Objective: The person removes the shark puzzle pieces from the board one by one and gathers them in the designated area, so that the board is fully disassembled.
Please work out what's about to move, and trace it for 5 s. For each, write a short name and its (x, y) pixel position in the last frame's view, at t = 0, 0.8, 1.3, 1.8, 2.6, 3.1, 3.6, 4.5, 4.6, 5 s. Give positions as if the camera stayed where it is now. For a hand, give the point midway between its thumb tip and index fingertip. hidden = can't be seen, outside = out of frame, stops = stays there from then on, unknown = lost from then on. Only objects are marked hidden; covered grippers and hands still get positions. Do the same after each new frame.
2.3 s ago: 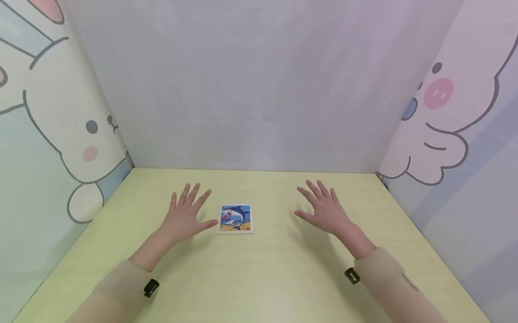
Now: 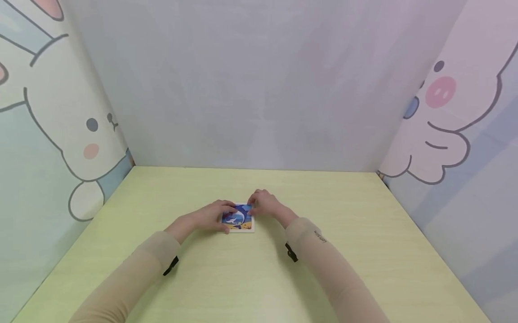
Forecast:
light blue corner puzzle piece: (248, 208) (247, 206) (249, 202) (266, 198) (296, 201) stops
right hand: (247, 212) (248, 207) (250, 202) (269, 197) (301, 199) (301, 200) (296, 198) (260, 201) (257, 203) (246, 209)

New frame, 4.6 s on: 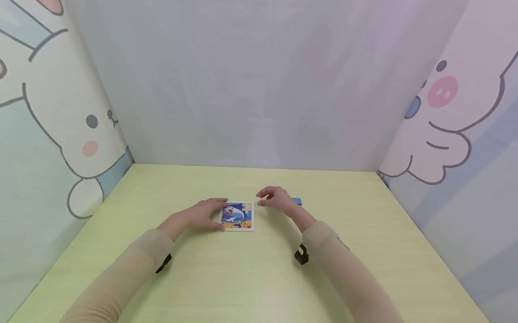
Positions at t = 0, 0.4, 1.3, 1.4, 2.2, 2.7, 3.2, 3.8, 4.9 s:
dark blue shark-fin puzzle piece: (238, 206) (238, 206) (238, 206) (238, 206) (238, 205) (237, 203) (243, 198) (259, 196) (283, 200)
right hand: (257, 201) (246, 208) (241, 211) (241, 211) (242, 208) (239, 204) (246, 199) (263, 197) (288, 200)

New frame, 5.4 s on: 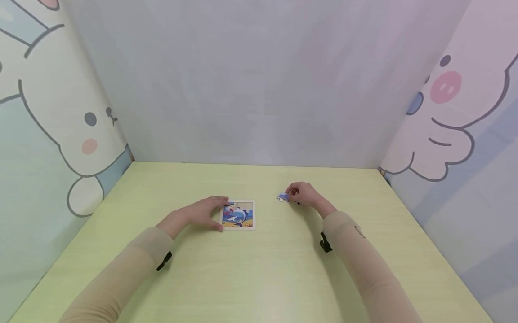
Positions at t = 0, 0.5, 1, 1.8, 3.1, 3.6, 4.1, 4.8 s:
right hand: (289, 197) (288, 194) (277, 189) (245, 195) (230, 210) (230, 211) (230, 209) (227, 203)

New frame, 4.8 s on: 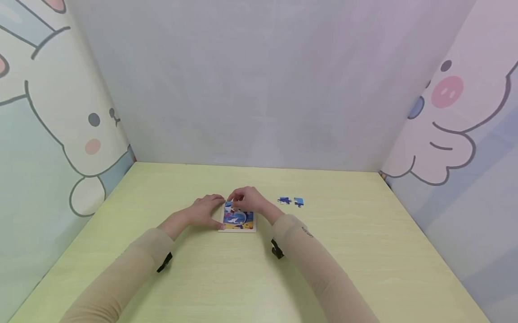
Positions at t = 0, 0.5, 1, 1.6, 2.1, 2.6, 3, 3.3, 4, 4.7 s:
blue and white shark-nose puzzle piece: (229, 205) (234, 202) (250, 195) (267, 196) (269, 198) stops
right hand: (228, 205) (234, 200) (250, 193) (268, 194) (270, 197) (270, 195) (270, 193) (265, 197) (253, 210) (249, 219)

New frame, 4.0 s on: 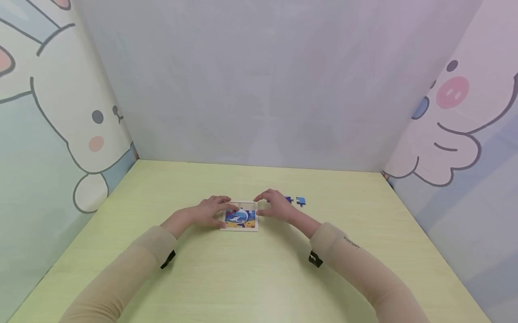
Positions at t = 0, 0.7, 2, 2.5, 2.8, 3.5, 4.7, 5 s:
blue shark-tail puzzle piece: (251, 215) (252, 215) (251, 213) (252, 212) (255, 209) (280, 205) (302, 214) (302, 215)
right hand: (255, 209) (251, 218) (252, 212) (253, 211) (258, 209) (284, 205) (307, 214) (306, 214)

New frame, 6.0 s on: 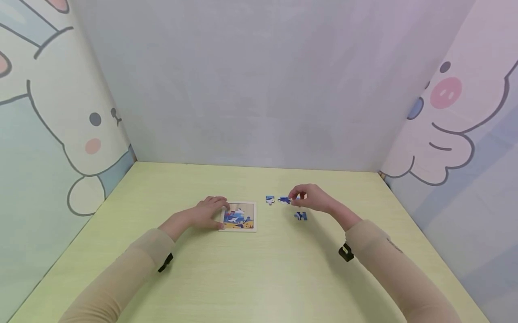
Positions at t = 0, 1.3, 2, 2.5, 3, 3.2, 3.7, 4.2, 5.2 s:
blue and white shark-belly puzzle piece: (240, 215) (240, 215) (240, 215) (240, 214) (240, 213) (239, 214) (244, 210) (254, 206) (284, 213)
right hand: (291, 203) (243, 210) (240, 217) (240, 216) (239, 211) (239, 210) (244, 205) (255, 202) (285, 209)

